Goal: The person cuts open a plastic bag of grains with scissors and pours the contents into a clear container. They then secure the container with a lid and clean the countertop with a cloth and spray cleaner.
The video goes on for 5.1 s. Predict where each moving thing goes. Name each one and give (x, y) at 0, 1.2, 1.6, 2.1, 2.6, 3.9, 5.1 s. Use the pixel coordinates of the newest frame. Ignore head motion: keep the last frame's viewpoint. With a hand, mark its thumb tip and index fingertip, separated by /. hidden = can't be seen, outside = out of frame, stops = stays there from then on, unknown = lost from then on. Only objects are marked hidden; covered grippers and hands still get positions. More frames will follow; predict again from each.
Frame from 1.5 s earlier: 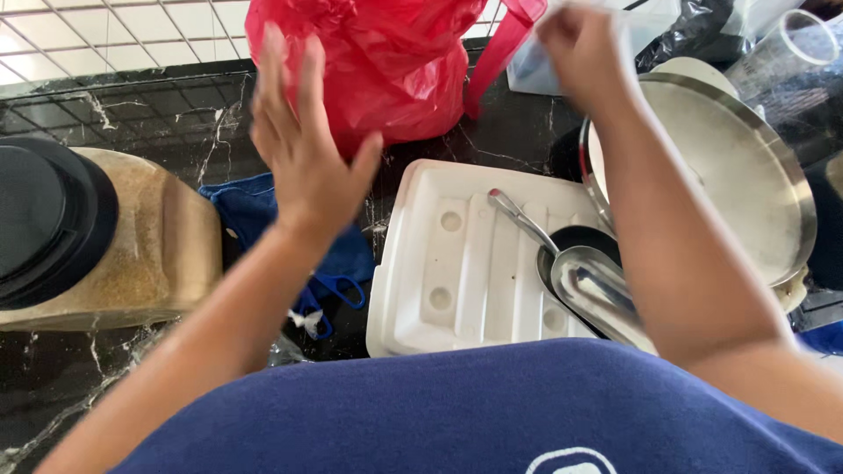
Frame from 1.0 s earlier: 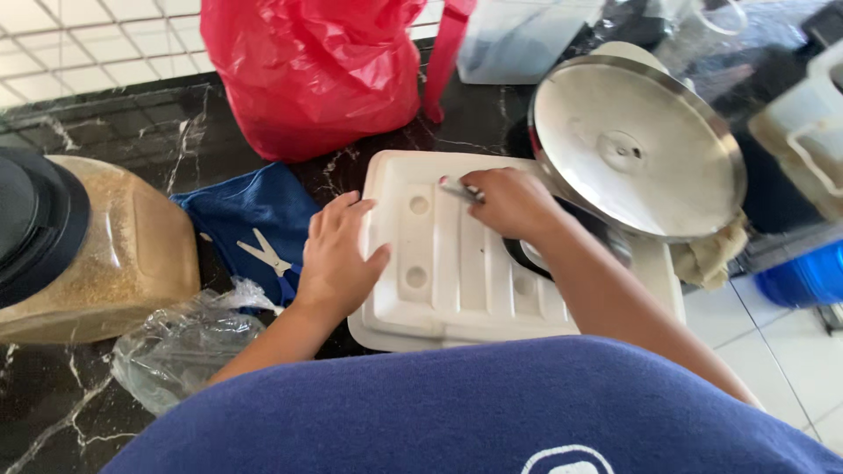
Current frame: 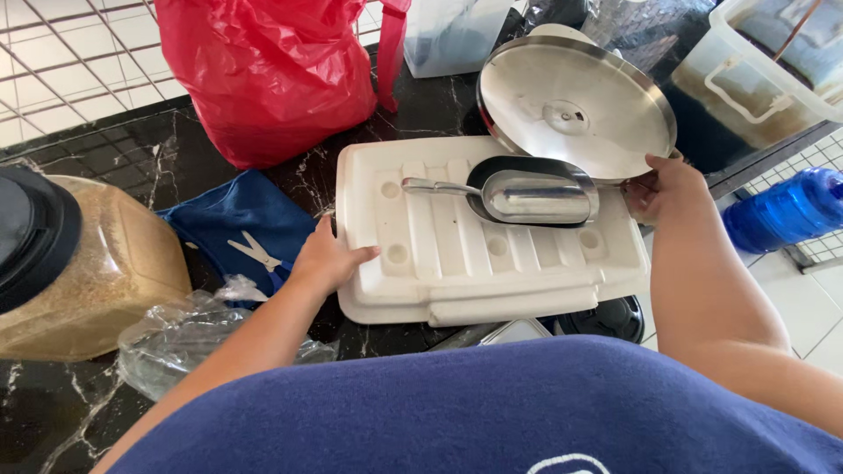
clear plastic bag: (191, 345) (201, 433) (182, 416) (185, 345) (220, 380) (30, 469) (25, 445)
blue cloth: (244, 226) (244, 226) (244, 226) (244, 226) (244, 226) (256, 338) (271, 297)
blue-handled scissors: (270, 262) (270, 262) (270, 262) (270, 262) (270, 262) (224, 392) (227, 333)
white rectangular plastic lid: (490, 230) (446, 243) stops
left hand: (374, 254)/(331, 219) (222, 402)/(211, 362) (186, 369)/(176, 343) (171, 328)/(241, 308) (237, 326)/(269, 330) outside/(18, 443) outside
right hand: (652, 152)/(640, 165) (254, 318)/(266, 286) (187, 404)/(213, 342) (218, 399)/(224, 375) (218, 416)/(207, 356) (186, 456)/(187, 410) (203, 399)/(194, 345)

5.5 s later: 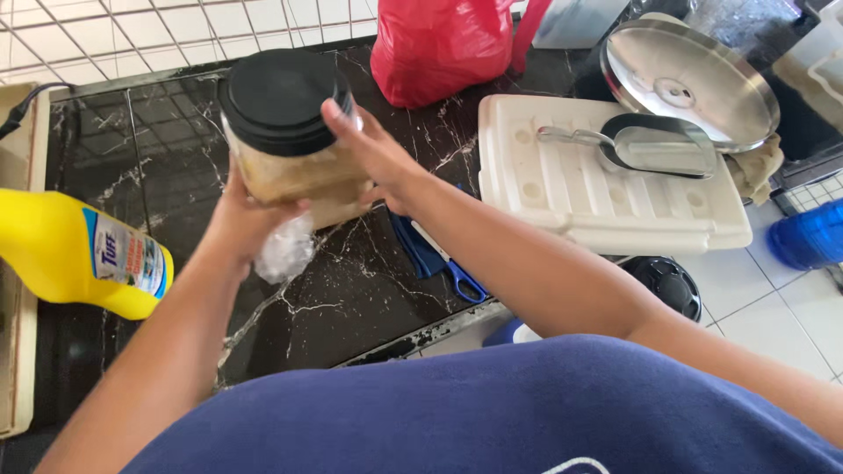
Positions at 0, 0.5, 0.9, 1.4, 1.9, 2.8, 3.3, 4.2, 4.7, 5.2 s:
clear plastic bag: (285, 248) (463, 137) (541, 68) (533, 76) (388, 266) (464, 181) (545, 146) (570, 188) (636, 276) (649, 360)
blue cloth: (416, 244) (416, 244) (416, 244) (416, 244) (424, 226) (435, 145) (506, 129) (529, 161) (592, 260) (605, 355)
blue-handled scissors: (450, 263) (450, 263) (450, 263) (450, 263) (450, 263) (666, 39) hidden hidden hidden hidden
clear grain jar with black lid: (296, 138) (549, 22) (590, 1) (566, 52) stops
metal scoop: (645, 145) (645, 145) (645, 145) (645, 145) (645, 145) (645, 145) (645, 145) (827, 177) (723, 373) (677, 369)
left hand: (307, 207)/(245, 140) (512, 92)/outside (568, 42)/(555, 11) (562, 47)/(543, 7) (410, 232)/(380, 206) (483, 132)/(464, 105) (570, 102)/(551, 79) (602, 150)/(595, 127) (672, 256)/(667, 227) (680, 352)/(675, 327)
right hand: (339, 108)/(353, 104) outside outside outside (486, 240)/(485, 196) (699, 1)/(670, 5) outside (807, 192)/(817, 172) (728, 368)/(733, 378) (662, 376)/(664, 382)

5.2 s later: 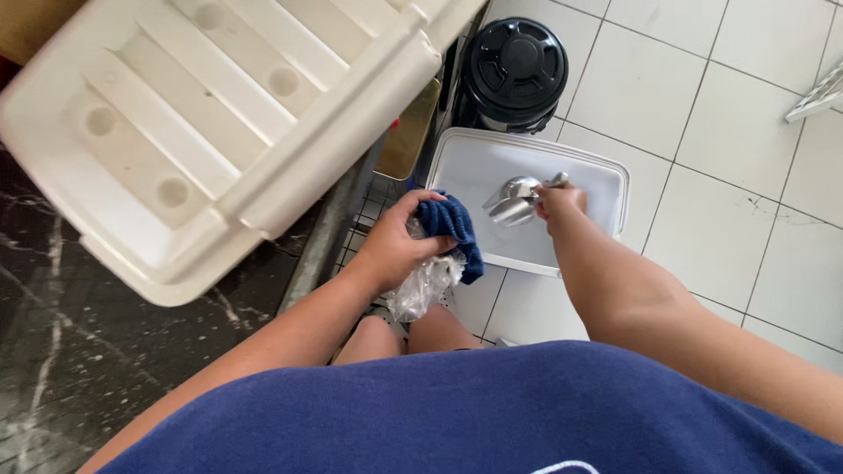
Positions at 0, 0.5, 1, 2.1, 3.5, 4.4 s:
clear plastic bag: (424, 283) (430, 259) (279, 363) (308, 358) (298, 285) outside
blue cloth: (453, 230) (444, 199) (323, 274) (356, 291) (330, 204) (240, 87)
metal scoop: (519, 200) (463, 204) stops
white rectangular plastic lid: (224, 112) (224, 112) (259, 105) (618, 242) (473, 219) (473, 219)
left hand: (453, 245)/(442, 206) (445, 219)/(430, 178) (310, 306)/(309, 248) (351, 319)/(356, 271) (300, 217)/(305, 193) outside
right hand: (535, 187)/(544, 189) (515, 125)/(516, 121) (392, 35)/(398, 48) (675, 266)/(674, 262) (327, 239)/(331, 177) (186, 160)/(179, 131)

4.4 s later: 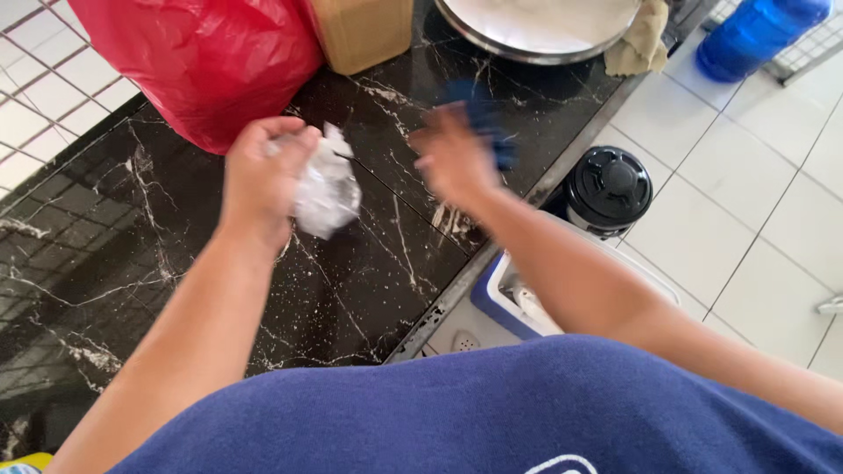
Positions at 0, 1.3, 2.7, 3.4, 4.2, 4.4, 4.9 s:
clear plastic bag: (323, 184) (503, 72) (443, 266) (502, 133) (411, 219) (456, 204) (323, 280)
blue cloth: (477, 125) (637, 87) (626, 72) (673, 59) (602, 110) (573, 120) (481, 105)
round steel pot lid: (540, 20) outside (487, 132) (538, 44) (542, 0) stops
beige cloth: (640, 42) (640, 42) (640, 42) outside (480, 114) (481, 121) (376, 192)
left hand: (316, 135)/(304, 126) (497, 30)/(497, 44) (441, 206)/(428, 202) (498, 91)/(495, 90) (400, 172)/(383, 162) (459, 154)/(411, 105) (312, 234)/(282, 217)
right hand: (428, 160)/(423, 140) (673, 77)/(663, 74) (630, 123)/(621, 101) (673, 20)/(677, 10) (560, 90)/(556, 74) (545, 89)/(550, 81) (470, 158)/(461, 114)

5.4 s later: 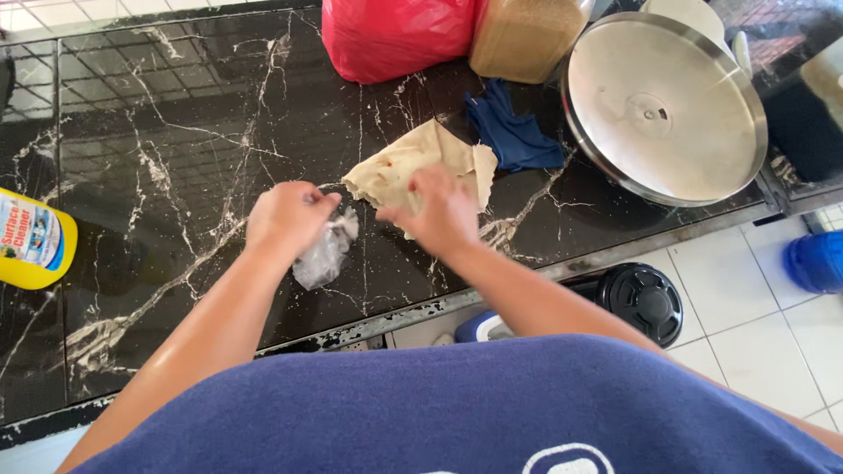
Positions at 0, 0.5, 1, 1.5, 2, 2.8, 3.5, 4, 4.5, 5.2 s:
clear plastic bag: (325, 250) (353, 244) (316, 167) (264, 251) (222, 321) (240, 238) (236, 253) (308, 219) (314, 209) (529, 226)
blue cloth: (511, 132) (511, 132) (511, 132) (511, 132) (511, 132) (511, 132) (511, 132) (438, 133) (440, 125) (440, 125)
beige cloth: (419, 169) (425, 170) (405, 162) outside (336, 200) (291, 160) (246, 294) (250, 286) (250, 286) (365, 225)
yellow spray cleaner bottle: (33, 240) (33, 240) (33, 240) (33, 240) (33, 240) (33, 240) (33, 240) (33, 240) (33, 240) (104, 208)
left hand: (339, 204)/(326, 211) (364, 193)/(366, 186) (372, 116)/(361, 86) unknown
right hand: (398, 202)/(420, 193) (411, 200)/(414, 195) (437, 93)/(466, 83) outside (470, 234)/(455, 225) (342, 138)/(342, 116) (290, 289)/(282, 281) (417, 169)/(417, 148) (293, 196)/(294, 176) (351, 266)/(361, 218)

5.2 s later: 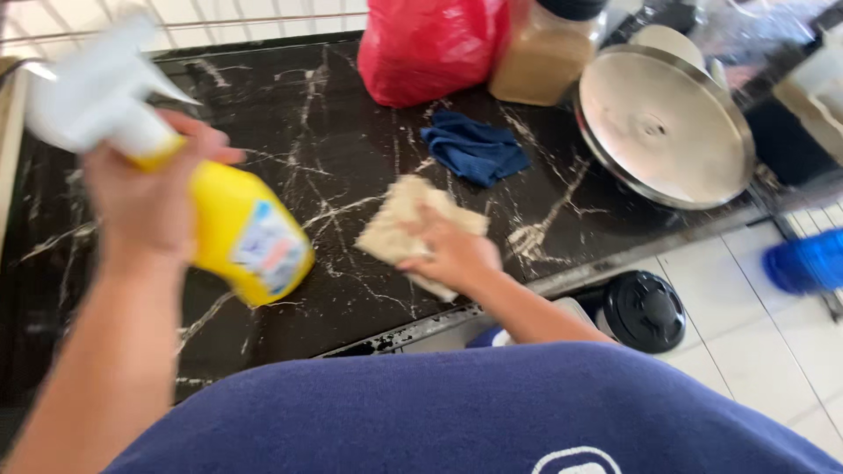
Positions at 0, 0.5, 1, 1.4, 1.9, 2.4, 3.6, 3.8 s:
clear plastic bag: (582, 213) (781, 214) outside outside outside outside outside outside
beige cloth: (419, 226) (748, 153) outside outside outside outside outside outside
yellow spray cleaner bottle: (217, 211) (569, 241) (661, 344) outside outside outside outside outside
left hand: (209, 139)/(186, 131) (603, 204)/(582, 192) (690, 315)/(720, 289) (829, 424)/(829, 327) outside outside outside outside
right hand: (403, 267)/(407, 223) (772, 175)/(761, 167) (834, 343)/outside outside outside outside outside outside

